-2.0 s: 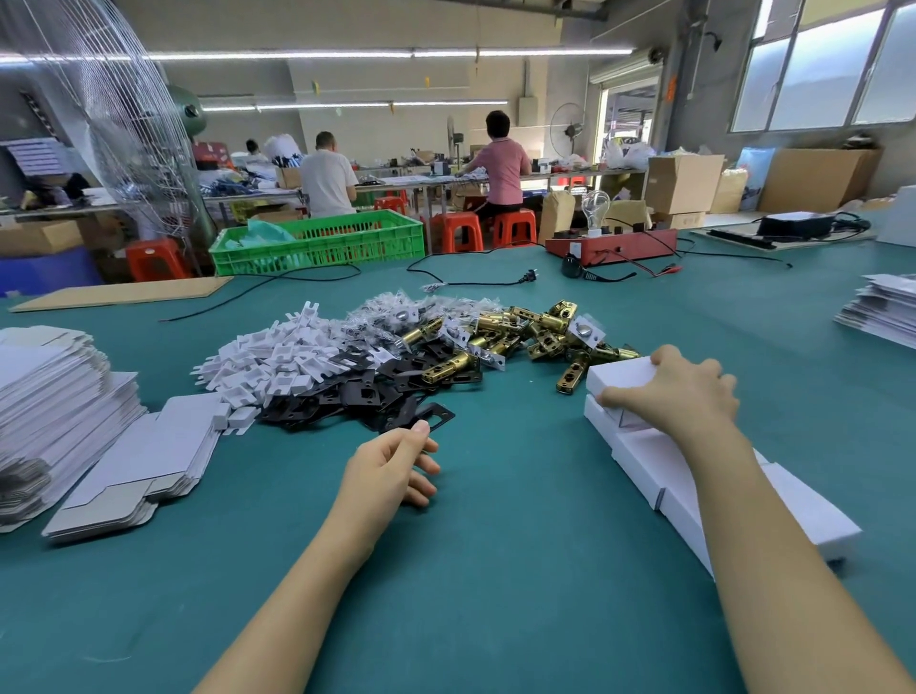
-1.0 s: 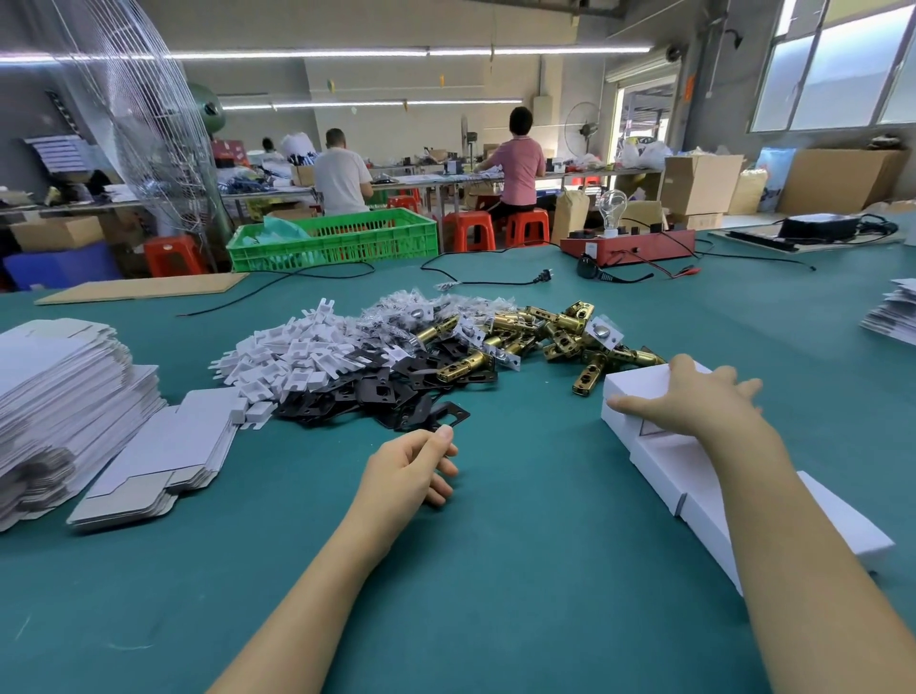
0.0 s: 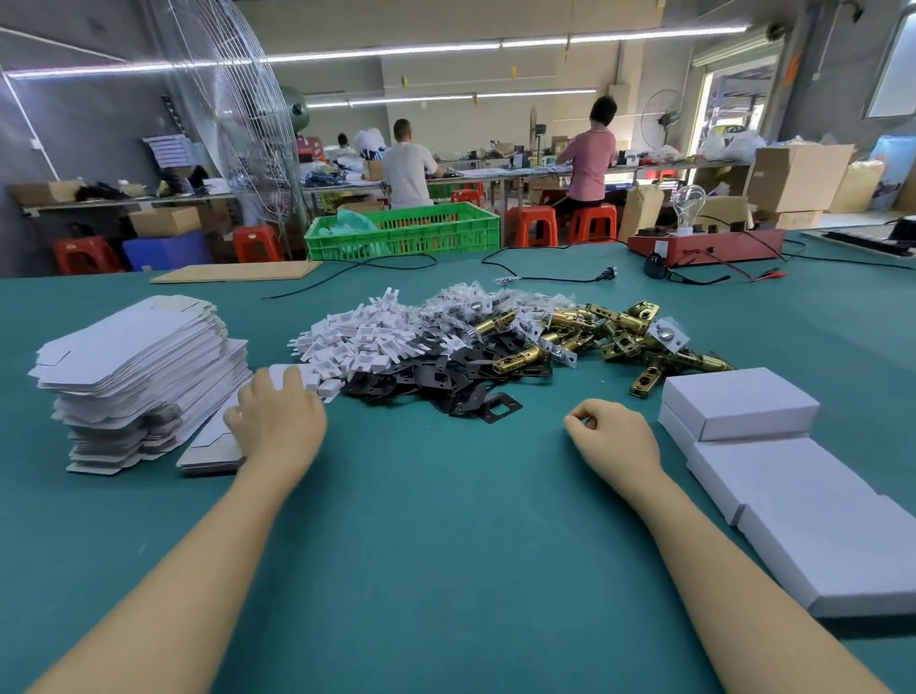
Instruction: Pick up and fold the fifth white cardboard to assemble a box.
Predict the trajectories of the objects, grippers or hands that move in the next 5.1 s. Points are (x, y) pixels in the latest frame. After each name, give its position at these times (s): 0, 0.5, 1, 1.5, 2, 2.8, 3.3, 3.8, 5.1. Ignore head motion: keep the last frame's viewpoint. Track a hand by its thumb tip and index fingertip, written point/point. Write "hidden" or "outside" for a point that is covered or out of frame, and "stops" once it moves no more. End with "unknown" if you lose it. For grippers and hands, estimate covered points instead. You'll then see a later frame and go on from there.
white folding carton: (238, 419) (257, 409) (350, 341) (485, 414) (504, 401) (515, 387) (505, 390) (502, 389) (505, 396)
left hand: (305, 386)/(287, 375) (279, 411)/(268, 423) (317, 347)/(335, 365) (459, 426)/(469, 416) (476, 412)/(480, 391) (483, 394)/(494, 401) (455, 369)/(471, 399) (474, 378)/(445, 346) (513, 393)/(475, 363)
right hand: (572, 413)/(566, 423) (576, 412)/(569, 422) (574, 412)/(568, 422) (571, 395)/(565, 407) (554, 337)/(546, 325) (536, 359)/(551, 341) (525, 363)/(535, 345) (537, 369)/(541, 346) (492, 367)/(498, 357)

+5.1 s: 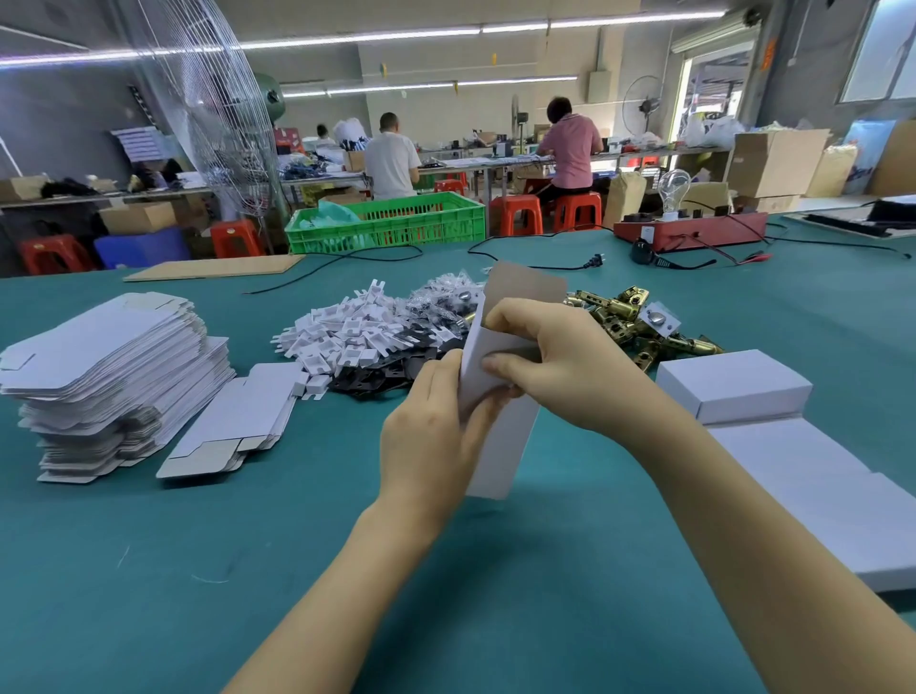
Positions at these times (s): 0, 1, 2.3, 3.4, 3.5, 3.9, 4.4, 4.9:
white folding carton: (501, 386) (517, 373) (481, 392) (481, 399) (481, 400) (484, 403) (486, 403) (482, 395)
left hand: (507, 383)/(467, 354) (501, 362)/(504, 362) (447, 321)/(501, 336) (441, 332)/(458, 303) (445, 330)/(461, 309) (443, 311)/(477, 328) (445, 330)/(472, 319) (457, 318)/(464, 311)
right hand: (485, 357)/(491, 347) (595, 298)/(529, 298) (521, 316)/(473, 332) (506, 330)/(492, 302) (508, 326)/(494, 310) (517, 327)/(497, 333) (496, 322)/(489, 323) (494, 320)/(479, 305)

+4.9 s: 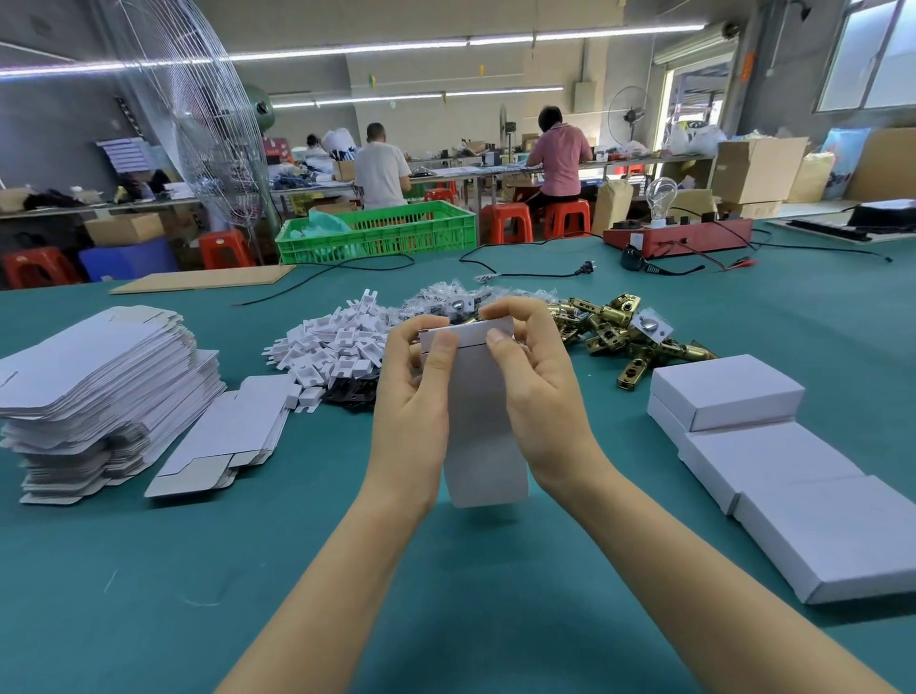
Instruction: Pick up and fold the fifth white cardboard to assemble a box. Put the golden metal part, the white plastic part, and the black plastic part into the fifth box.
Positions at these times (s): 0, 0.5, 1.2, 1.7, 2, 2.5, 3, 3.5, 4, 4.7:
white folding carton: (479, 406) (484, 409) (481, 411) (482, 417) (484, 417) (467, 382) (454, 399) (471, 421) (462, 414) (463, 415)
left hand: (453, 329)/(460, 323) (458, 334)/(471, 321) (451, 333)/(466, 342) (452, 354)/(465, 355) (440, 356)/(468, 355) (429, 357)/(451, 351) (450, 400)/(437, 375) (485, 434)/(466, 398) (476, 421)/(465, 404) (481, 418)/(469, 402)
right hand: (491, 331)/(475, 316) (497, 332)/(483, 321) (499, 315)/(484, 333) (503, 335)/(484, 339) (504, 343)/(486, 337) (491, 313)/(466, 368) (495, 430)/(467, 398) (489, 442)/(480, 418) (502, 409)/(502, 396) (697, 332)/(695, 341)

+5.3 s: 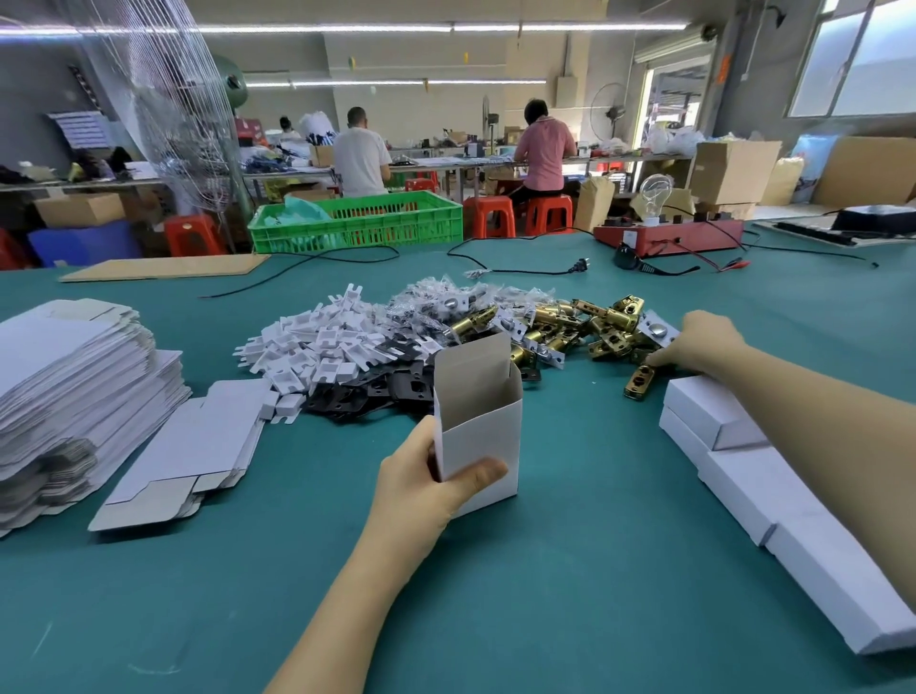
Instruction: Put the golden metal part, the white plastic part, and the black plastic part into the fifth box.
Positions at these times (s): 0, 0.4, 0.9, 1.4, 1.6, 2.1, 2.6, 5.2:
white folding carton: (478, 435) (478, 437) (478, 438) (490, 434) (503, 443) (491, 441) (487, 442) hidden
golden metal latch: (684, 356) (701, 357) (681, 257) (618, 315) (648, 357) (530, 365) (516, 392) hidden
left hand: (503, 460)/(485, 420) (502, 466)/(484, 425) (505, 472)/(489, 423) (502, 477)/(493, 444) (525, 487)/(491, 455) (512, 484)/(499, 436) (511, 472)/(499, 427) unknown
right hand: (643, 362)/(683, 349) (728, 339)/(726, 340) (710, 237)/(705, 229) (675, 288)/(641, 259) (684, 304)/(646, 278) (556, 323)/(530, 305) (516, 373)/(508, 354) (282, 412)/(274, 399)

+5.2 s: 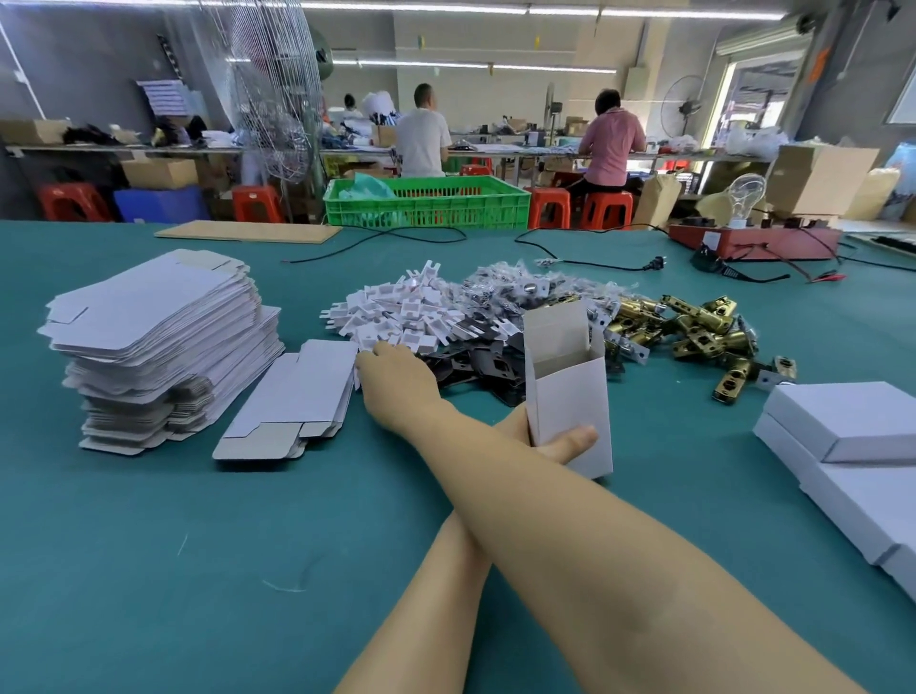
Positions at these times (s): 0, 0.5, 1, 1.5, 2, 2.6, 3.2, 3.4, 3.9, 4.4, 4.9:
white folding carton: hidden hidden (594, 417) (600, 418) (598, 420) (602, 426) (601, 428) (608, 428) (514, 382) (462, 377) (470, 377)
white plastic clip: hidden hidden (599, 244) (743, 299) (746, 307) (633, 386) hidden hidden hidden hidden hidden
right hand: (376, 373)/(367, 360) (422, 374)/(410, 372) (624, 221)/(610, 223) (767, 289)/(765, 282) (796, 300)/(771, 287) (631, 369)/(621, 368) (617, 372)/(610, 375) (678, 356)/(672, 357) (661, 363)/(664, 368) (568, 384)/(565, 355) (543, 403)/(527, 382)

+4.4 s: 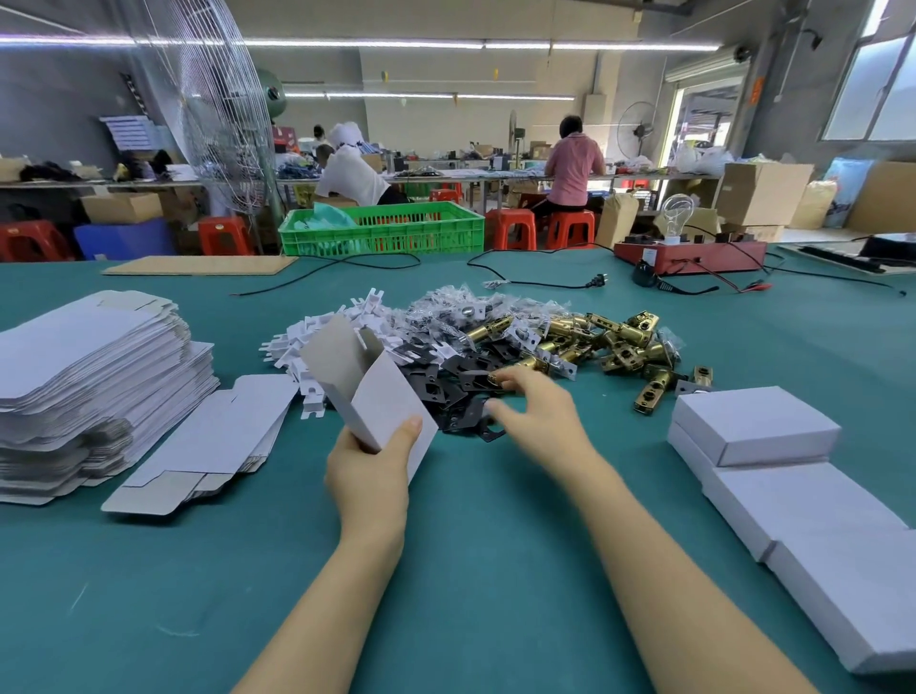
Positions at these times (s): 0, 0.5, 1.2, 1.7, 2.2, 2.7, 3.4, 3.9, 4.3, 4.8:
white folding carton: (381, 405) (388, 405) (415, 407) (491, 436) (493, 437) (491, 445) (487, 445) (483, 439) (414, 410) (419, 408)
black plastic plate: hidden (480, 410) (587, 388) (599, 369) (550, 304) (518, 341) hidden hidden hidden hidden
left hand: (411, 416)/(397, 416) (420, 418)/(405, 422) (444, 424)/(428, 416) (508, 480)/(498, 446) (513, 484)/(506, 449) (514, 479)/(512, 443) (511, 476)/(509, 444) (505, 467)/(499, 438) (444, 419)/(428, 412) (444, 419)/(428, 411)
right hand: (489, 405)/(487, 377) (471, 425)/(457, 404) (590, 376)/(586, 363) (590, 361)/(591, 370) (570, 291)/(565, 300) (530, 321)/(528, 330) (476, 394)/(467, 390) (588, 311)/(584, 331) (569, 352)/(562, 365) (476, 336)/(466, 328)

